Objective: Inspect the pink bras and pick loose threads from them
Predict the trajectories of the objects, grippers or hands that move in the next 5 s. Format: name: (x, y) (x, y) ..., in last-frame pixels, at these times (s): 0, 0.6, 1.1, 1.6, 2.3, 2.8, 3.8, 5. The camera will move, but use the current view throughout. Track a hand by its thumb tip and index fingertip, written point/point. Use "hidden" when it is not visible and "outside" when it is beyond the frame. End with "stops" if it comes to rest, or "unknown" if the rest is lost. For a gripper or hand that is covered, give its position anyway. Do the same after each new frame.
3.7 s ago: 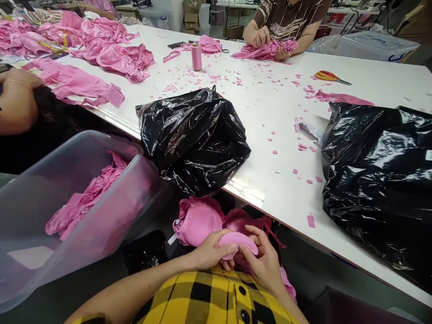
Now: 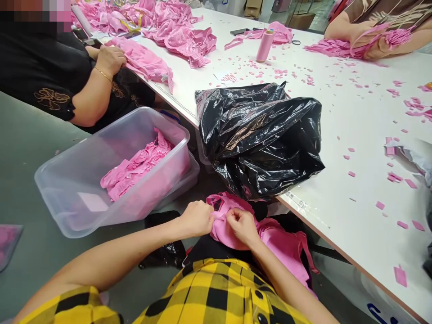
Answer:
pink bra: (246, 234) (245, 234) (247, 234) (245, 234) (244, 234) (246, 231) (246, 231) (236, 230)
left hand: (213, 215)/(209, 219) (214, 223)/(211, 224) (210, 218)/(210, 215) (209, 220)/(207, 224) (207, 228)/(204, 233) (219, 225)/(218, 232) (223, 225)/(224, 221) (225, 226)/(226, 223)
right hand: (228, 216)/(228, 223) (228, 216)/(229, 224) (222, 219)/(222, 225) (223, 222)/(223, 229) (221, 227)/(223, 235) (226, 225)/(226, 234) (233, 228)/(232, 237) (241, 220)/(235, 210)

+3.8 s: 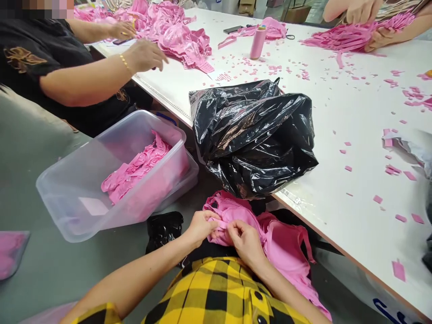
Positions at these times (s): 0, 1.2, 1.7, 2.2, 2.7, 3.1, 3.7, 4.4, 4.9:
pink bra: (246, 231) (239, 233) (240, 238) (242, 227) (253, 233) (250, 229) (250, 231) (255, 237) (243, 253)
left hand: (222, 226)/(222, 222) (223, 227)/(224, 224) (226, 231)/(223, 226) (224, 229)/(221, 226) (225, 229)/(225, 226) (223, 238)/(230, 231) (224, 232)/(226, 233) (228, 234)/(227, 238) (225, 239)/(225, 246)
right hand: (231, 228)/(230, 238) (238, 221)/(232, 210) (226, 218)/(232, 225) (235, 225)/(231, 228) (227, 231)/(227, 240) (229, 229)/(230, 239) (228, 233)/(228, 242) (236, 238)/(233, 241) (255, 242)/(252, 230)

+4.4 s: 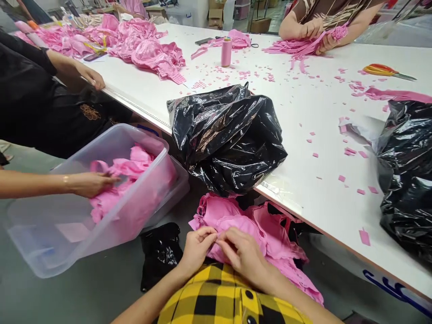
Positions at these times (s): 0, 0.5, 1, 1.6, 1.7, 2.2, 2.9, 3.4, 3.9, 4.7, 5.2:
pink bra: (243, 232) (234, 250) (233, 252) (236, 255) (235, 255) (237, 252) (247, 251) (243, 264) (256, 264) (260, 250) (263, 260)
left hand: (218, 235)/(217, 239) (215, 240)/(216, 247) (216, 244)/(218, 249) (216, 246)/(223, 249) (213, 245)/(223, 249) (221, 243)/(222, 246) (216, 256)/(222, 257) (205, 269)/(213, 276) (230, 274)/(228, 280) (230, 264)/(239, 262) (234, 269)/(237, 277)
right hand: (225, 237)/(223, 240) (244, 238)/(241, 226) (232, 233)/(237, 238) (231, 237)/(240, 248) (228, 235)/(236, 248) (228, 228)/(231, 242) (219, 254)/(221, 266) (206, 276)/(208, 291) (219, 282)/(219, 294) (239, 259)/(240, 269) (235, 272)/(235, 282)

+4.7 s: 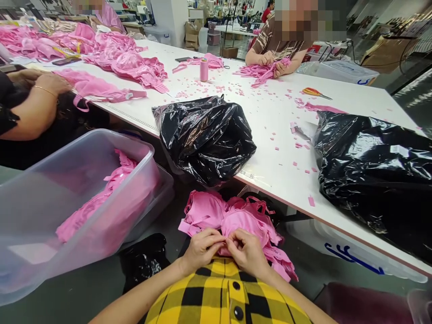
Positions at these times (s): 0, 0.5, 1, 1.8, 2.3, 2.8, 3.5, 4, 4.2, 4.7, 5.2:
pink bra: (244, 229) (246, 233) (249, 228) (245, 239) (240, 239) (232, 236) (227, 225) (225, 220) (226, 224) (232, 217) (227, 214)
left hand: (220, 245)/(228, 241) (224, 247)/(228, 253) (232, 246)/(230, 240) (239, 250)/(236, 239) (235, 245)/(239, 229) (224, 243)/(227, 234) unknown
right hand: (228, 240)/(230, 249) (225, 247)/(226, 256) (230, 244)/(229, 255) (248, 224)/(262, 236) (242, 219)/(254, 231) (240, 227)/(247, 234) (235, 227)/(231, 231) (234, 229)/(230, 235) (242, 220)/(241, 230) (239, 216)/(238, 212) (241, 223)/(241, 221)

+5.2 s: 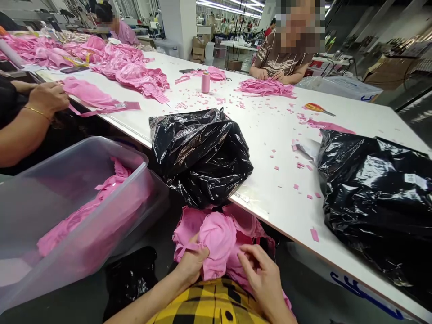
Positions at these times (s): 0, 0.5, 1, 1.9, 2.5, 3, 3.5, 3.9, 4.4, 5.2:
pink bra: (219, 241) (217, 238) (220, 238) (216, 246) (220, 254) (222, 243) (220, 250) (228, 250) (228, 246) (229, 245)
left hand: (215, 250)/(216, 238) (212, 249)/(212, 234) (217, 249)/(211, 246) (207, 262)/(211, 239) (215, 245)/(216, 236) (206, 243)/(206, 249) (208, 239)/(209, 239) (214, 248)/(216, 251) (213, 243)/(211, 248) (216, 246)/(211, 243)
right hand: (235, 254)/(235, 250) (212, 253)/(214, 263) (215, 258)/(217, 268) (222, 247)/(221, 242) (230, 239)/(228, 238) (235, 239)/(230, 240) (229, 248)/(224, 239) (239, 240)/(235, 234) (245, 233)/(241, 229) (240, 257)/(240, 261)

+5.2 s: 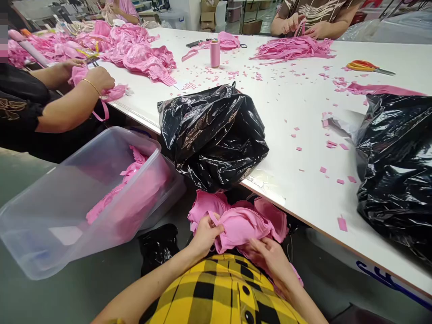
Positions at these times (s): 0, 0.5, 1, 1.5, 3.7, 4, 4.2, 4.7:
pink bra: (240, 228) (245, 233) (247, 232) (242, 241) (262, 244) stops
pink oval foam pad: hidden hidden hidden hidden hidden hidden (208, 148) (223, 239)
left hand: (226, 228)/(221, 225) (233, 246)/(229, 232) (228, 235)/(225, 230) (226, 235)/(227, 227) (203, 130)/(206, 123) (214, 129)/(212, 124) (206, 148)/(199, 131) (227, 241)/(226, 229)
right hand: (251, 239)/(251, 243) (233, 241)/(233, 247) (228, 248)/(228, 258) (256, 229)/(253, 231) (266, 239)/(258, 237) (265, 244)/(257, 238) (266, 234)/(255, 221) (227, 246)/(222, 248)

